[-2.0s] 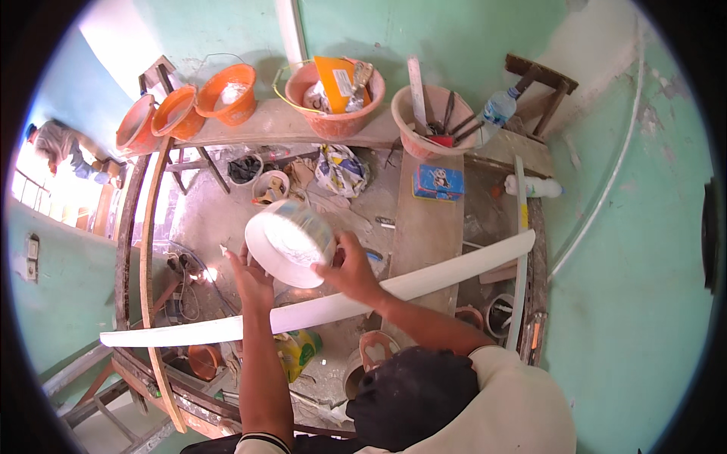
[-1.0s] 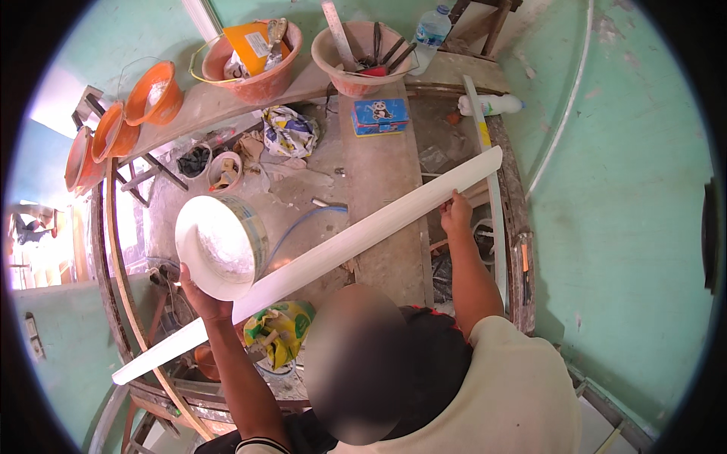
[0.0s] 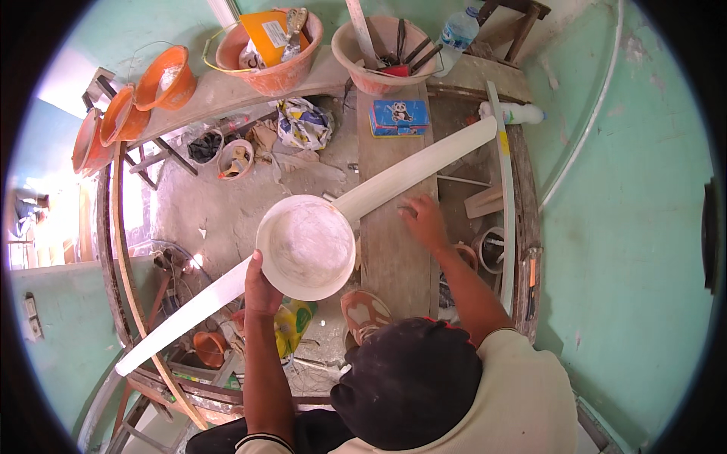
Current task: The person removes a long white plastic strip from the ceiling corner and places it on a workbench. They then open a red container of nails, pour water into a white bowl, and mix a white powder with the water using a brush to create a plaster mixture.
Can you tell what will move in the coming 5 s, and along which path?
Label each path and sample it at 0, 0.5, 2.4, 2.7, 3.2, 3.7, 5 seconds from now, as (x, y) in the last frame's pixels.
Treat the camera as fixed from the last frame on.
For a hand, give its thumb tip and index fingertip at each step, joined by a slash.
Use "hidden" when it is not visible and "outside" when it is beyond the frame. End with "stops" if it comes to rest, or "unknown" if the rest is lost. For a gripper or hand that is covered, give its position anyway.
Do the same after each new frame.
white plastic bowl: (306, 247) (359, 254) (395, 256) (398, 253) (391, 249) (387, 238) (387, 238)
hammer with orange and black handle: (532, 274) (532, 274) (468, 75) (461, 82) stops
left hand: (255, 250)/(277, 236) (319, 252)/(329, 241) (358, 266)/(356, 257) (362, 263)/(358, 255) (356, 253)/(353, 249) (353, 261)/(351, 256) (335, 278)/(394, 288)
right hand: (407, 208)/(409, 202) (420, 118)/(424, 116) (455, 88)/(458, 87) (488, 166)/(494, 160) (497, 260)/(506, 255) (403, 144)/(405, 144) (311, 129)/(312, 128)

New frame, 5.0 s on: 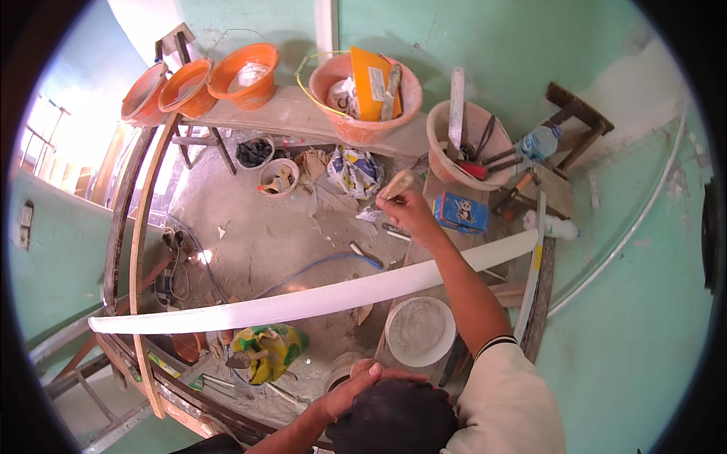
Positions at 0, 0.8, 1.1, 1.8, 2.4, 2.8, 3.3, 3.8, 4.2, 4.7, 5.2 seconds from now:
long white molding strip: (335, 297) (335, 297) (335, 297) (335, 297) (335, 297) (335, 297) (335, 297) (335, 297) (335, 297) (332, 276) (351, 272)
orange bucket of white powder: (244, 77) (244, 77) (243, 79) (240, 107) (129, 343) (168, 431) (171, 424) stops
putty knife with wooden handle: (386, 195) (394, 217) (397, 219) (394, 223) (401, 206) (405, 200) (313, 411) (371, 441) (471, 332) (468, 301) (446, 340)
left hand: (377, 363)/(419, 379) (221, 121)/(227, 123) (229, 97)/(229, 106) (228, 139)/(227, 137) (156, 373)/(154, 371) (191, 438)/(192, 437) (184, 423)/(190, 414) (191, 399)/(202, 388) (222, 332)/(240, 327) (203, 308)/(204, 302) (203, 306)/(199, 304)
right hand: (380, 200)/(381, 198) (384, 221)/(395, 217) (387, 224)/(397, 218) (384, 220)/(394, 218) (390, 207)/(399, 205) (397, 204)/(400, 205) (318, 416)/(312, 413) (352, 442)/(356, 434) (465, 329)/(478, 328) (457, 295)/(473, 294) (434, 339)/(447, 334)

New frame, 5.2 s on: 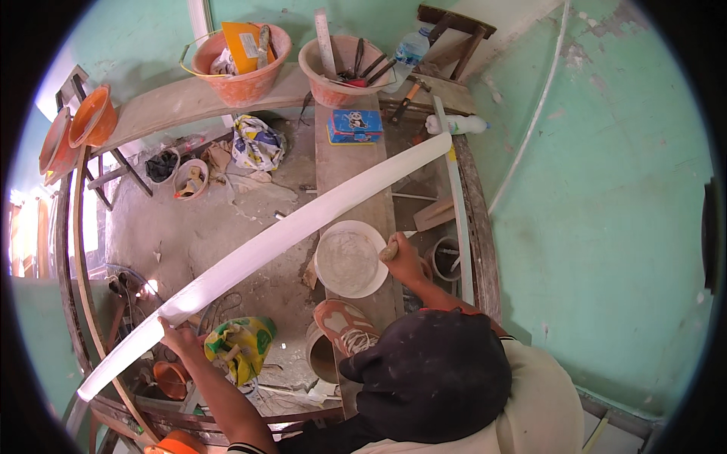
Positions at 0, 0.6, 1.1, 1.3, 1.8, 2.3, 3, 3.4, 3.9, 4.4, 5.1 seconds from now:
long white molding strip: (284, 235) (302, 246) (308, 244) (306, 245) (306, 245) (294, 250) (283, 257) stops
clear water bottle with blue label: (407, 57) (407, 57) (407, 57) (407, 57) (407, 57) (407, 57) (407, 57) (407, 57) (408, 57) (449, 65) (68, 347)
putty knife with wooden handle: (392, 249) (404, 271) (401, 270) (406, 268) (414, 261) (414, 258) (431, 188) (446, 79) (430, 24) (499, 26) (225, 170)
small blue bottle cap: (425, 31) (425, 31) (425, 31) (425, 31) (425, 31) (425, 31) (425, 31) (425, 31) (423, 33) (484, 43) hidden
left hand: (158, 315)/(156, 318) (170, 301)/(162, 301) (164, 301)/(163, 296) (163, 304)/(169, 298) (165, 306)/(172, 300) (166, 314)/(173, 306) (174, 363)/(174, 361) (162, 381)/(163, 383) (134, 358)/(132, 355) (213, 272)/(200, 259) (111, 356)/(68, 372)
right hand: (380, 253)/(390, 243) (394, 271)/(405, 263) (383, 268)/(404, 265) (388, 262)/(406, 264) (399, 252)/(412, 257) (399, 249)/(411, 253) (426, 179)/(422, 167) (432, 72)/(428, 74) (414, 35)/(425, 29) (474, 42)/(478, 36) (210, 216)/(203, 193)

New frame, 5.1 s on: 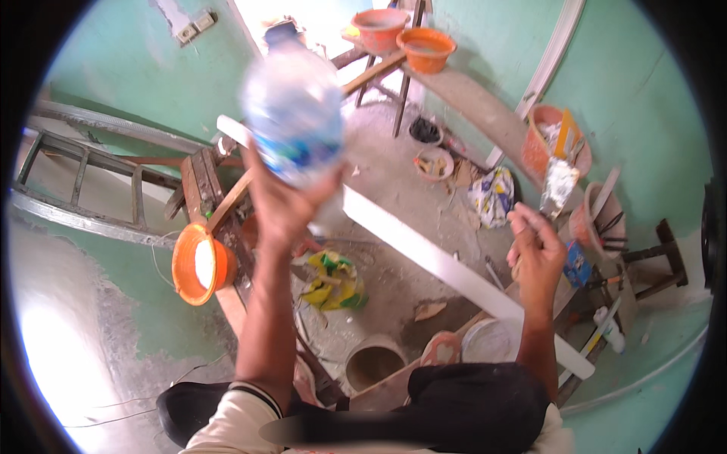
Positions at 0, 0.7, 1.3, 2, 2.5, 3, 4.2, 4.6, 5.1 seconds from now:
clear water bottle with blue label: (295, 125) (220, 199) (321, 198) (456, 301) (457, 320) (454, 323) (474, 331) (470, 342) (437, 325)
putty knife with wooden handle: (543, 216) (599, 324) (513, 363) (525, 302) (523, 330) (529, 318) (536, 291) stops
small blue bottle cap: (281, 34) (302, 85) (317, 121) (529, 309) (525, 337) (511, 326) (536, 320) (535, 323) (571, 333)
left hand: (351, 182)/(279, 130) (260, 199)/(224, 184) (352, 215)/(315, 171) (443, 326)/(473, 281) (439, 336)/(474, 303) (438, 342)/(464, 304) (459, 353)/(480, 310) (456, 364)/(481, 323) (420, 346)/(451, 311)
right hand: (513, 223)/(517, 207) (578, 327)/(578, 322) (499, 363)/(508, 358) (515, 305)/(511, 309) (511, 333)/(509, 331) (525, 317)/(528, 317) (531, 304)/(531, 320) (522, 310)/(525, 316) (555, 330)/(557, 319)

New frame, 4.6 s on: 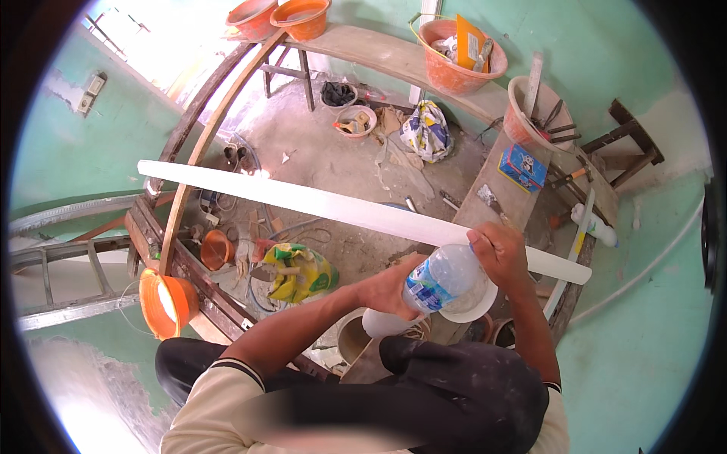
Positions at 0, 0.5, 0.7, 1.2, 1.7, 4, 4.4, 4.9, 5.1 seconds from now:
clear water bottle with blue label: (429, 286) (395, 278) (388, 279) (396, 276) (393, 274) (400, 274) stops
small blue bottle cap: (479, 246) (532, 244) hidden hidden hidden hidden hidden hidden hidden
left hand: (421, 315)/(435, 262) (379, 306)/(402, 259) (365, 302)/(393, 261) (371, 296)/(400, 259) (367, 292)/(395, 257) (369, 290)/(403, 254) stops
right hand: (470, 235)/(477, 241) (524, 246)/(522, 233) (535, 276)/(536, 267) (529, 306)/(528, 300) stops

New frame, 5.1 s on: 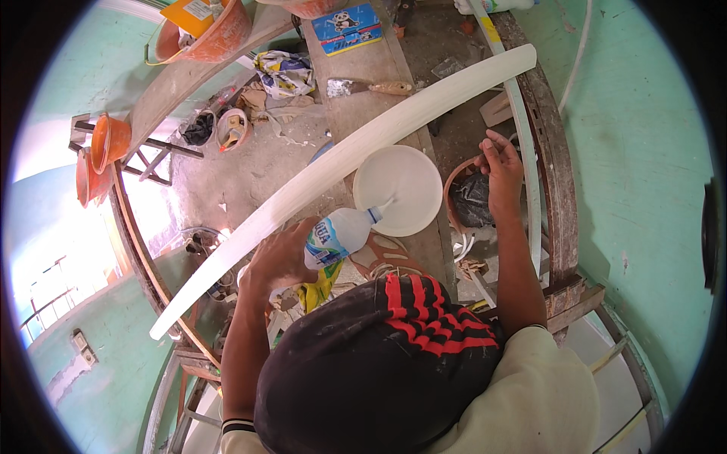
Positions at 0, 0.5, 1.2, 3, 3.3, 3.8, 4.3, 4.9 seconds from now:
clear water bottle with blue label: (329, 239) (331, 240) (329, 239) (330, 237) (329, 238) (329, 230) (332, 226) (330, 221)
small blue bottle cap: hidden hidden hidden hidden hidden (470, 140) (389, 184) (377, 177)
left hand: (313, 280)/(317, 222) (313, 280)/(318, 222) (312, 277)/(316, 222) (313, 275)/(316, 219) (311, 277)/(315, 219) (319, 267)/(315, 211) (328, 261)/(322, 202) (325, 260)/(315, 197)
right hand: (486, 143)/(487, 133) (486, 143)/(487, 134) (484, 140)/(485, 130) (480, 142)/(484, 131) (479, 142)/(484, 131) (462, 149)/(466, 132) (397, 198)/(386, 174) (378, 187)/(377, 167)

